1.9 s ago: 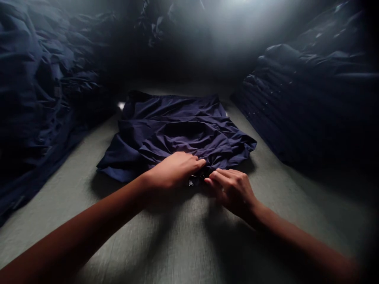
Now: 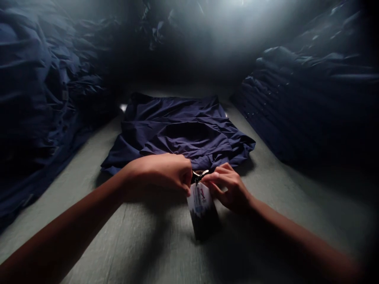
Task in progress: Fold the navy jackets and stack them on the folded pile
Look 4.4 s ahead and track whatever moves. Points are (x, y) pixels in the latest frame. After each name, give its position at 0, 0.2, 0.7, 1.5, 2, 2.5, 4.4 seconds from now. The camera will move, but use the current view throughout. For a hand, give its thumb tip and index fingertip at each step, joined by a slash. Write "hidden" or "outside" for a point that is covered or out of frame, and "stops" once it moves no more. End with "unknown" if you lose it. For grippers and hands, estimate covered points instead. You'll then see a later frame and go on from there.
navy jacket with hang tag: (179, 136) (179, 136) (179, 138) (178, 138) (177, 141) (176, 141) (176, 152)
left hand: (187, 196)/(184, 195) (177, 193)/(179, 194) (186, 211)/(187, 205) (182, 148)/(183, 136) (182, 143)/(185, 132) (179, 148)/(181, 136) (131, 95)/(129, 95)
right hand: (207, 183)/(203, 184) (205, 188)/(202, 190) (202, 199)/(203, 201) (210, 167)/(208, 155) (194, 148)/(189, 135) (192, 146)/(189, 135) unknown

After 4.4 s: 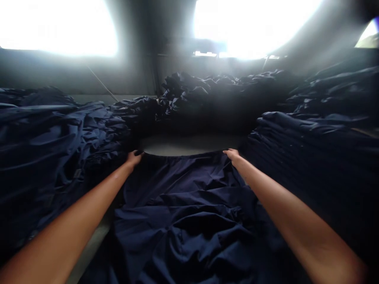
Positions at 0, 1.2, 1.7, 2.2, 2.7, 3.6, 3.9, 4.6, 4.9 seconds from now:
navy jacket with hang tag: (184, 217) (196, 283) (191, 265) (193, 269) (191, 266) (192, 242) (191, 239) (193, 245) (193, 243)
left hand: (144, 153)/(143, 152) outside outside/(161, 245) (165, 259)/(173, 225) (171, 242)/(176, 217) (174, 219)/(178, 201) (170, 223)/(173, 203) outside/(136, 272) outside/(130, 271)

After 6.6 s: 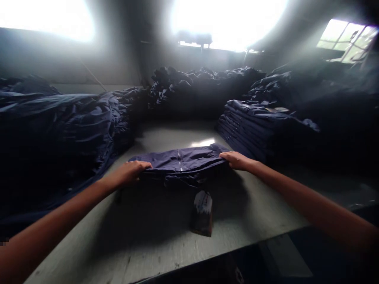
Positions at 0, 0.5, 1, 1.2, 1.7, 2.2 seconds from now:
navy jacket with hang tag: (181, 163) (183, 183) (186, 199) (186, 195) (179, 195) (180, 193)
left hand: (136, 176)/(150, 173) (128, 166)/(136, 163) unknown
right hand: (230, 163)/(222, 163) (244, 155)/(237, 157) (223, 166)/(218, 165) (210, 164)/(201, 156) (197, 169)/(187, 167) (196, 174)/(186, 170)

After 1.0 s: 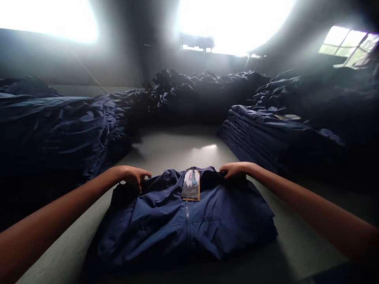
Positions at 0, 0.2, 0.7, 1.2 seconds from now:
right hand: (229, 179)/(223, 178) (215, 178)/(204, 168) (200, 184)/(189, 181) (199, 191)/(187, 186)

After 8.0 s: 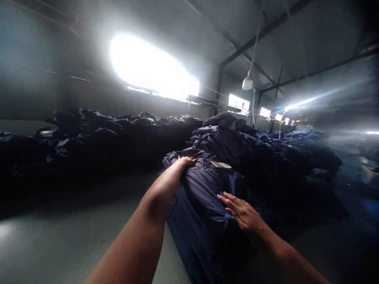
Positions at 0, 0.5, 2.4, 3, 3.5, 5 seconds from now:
right hand: (225, 209)/(216, 196) (235, 229)/(220, 207) outside unknown

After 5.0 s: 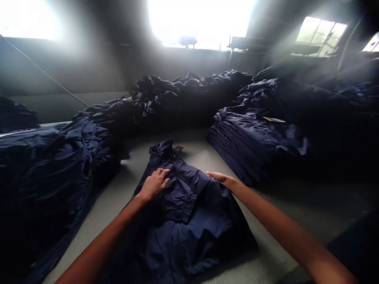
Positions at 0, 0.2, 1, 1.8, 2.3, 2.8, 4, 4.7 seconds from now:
navy jacket with hang tag: (184, 213) (182, 211) (175, 209) (181, 212) (178, 205) (176, 192) (179, 203) (175, 212)
left hand: (168, 180)/(169, 173) (176, 179)/(182, 165) (161, 184)/(168, 173) (150, 170)/(146, 176) unknown

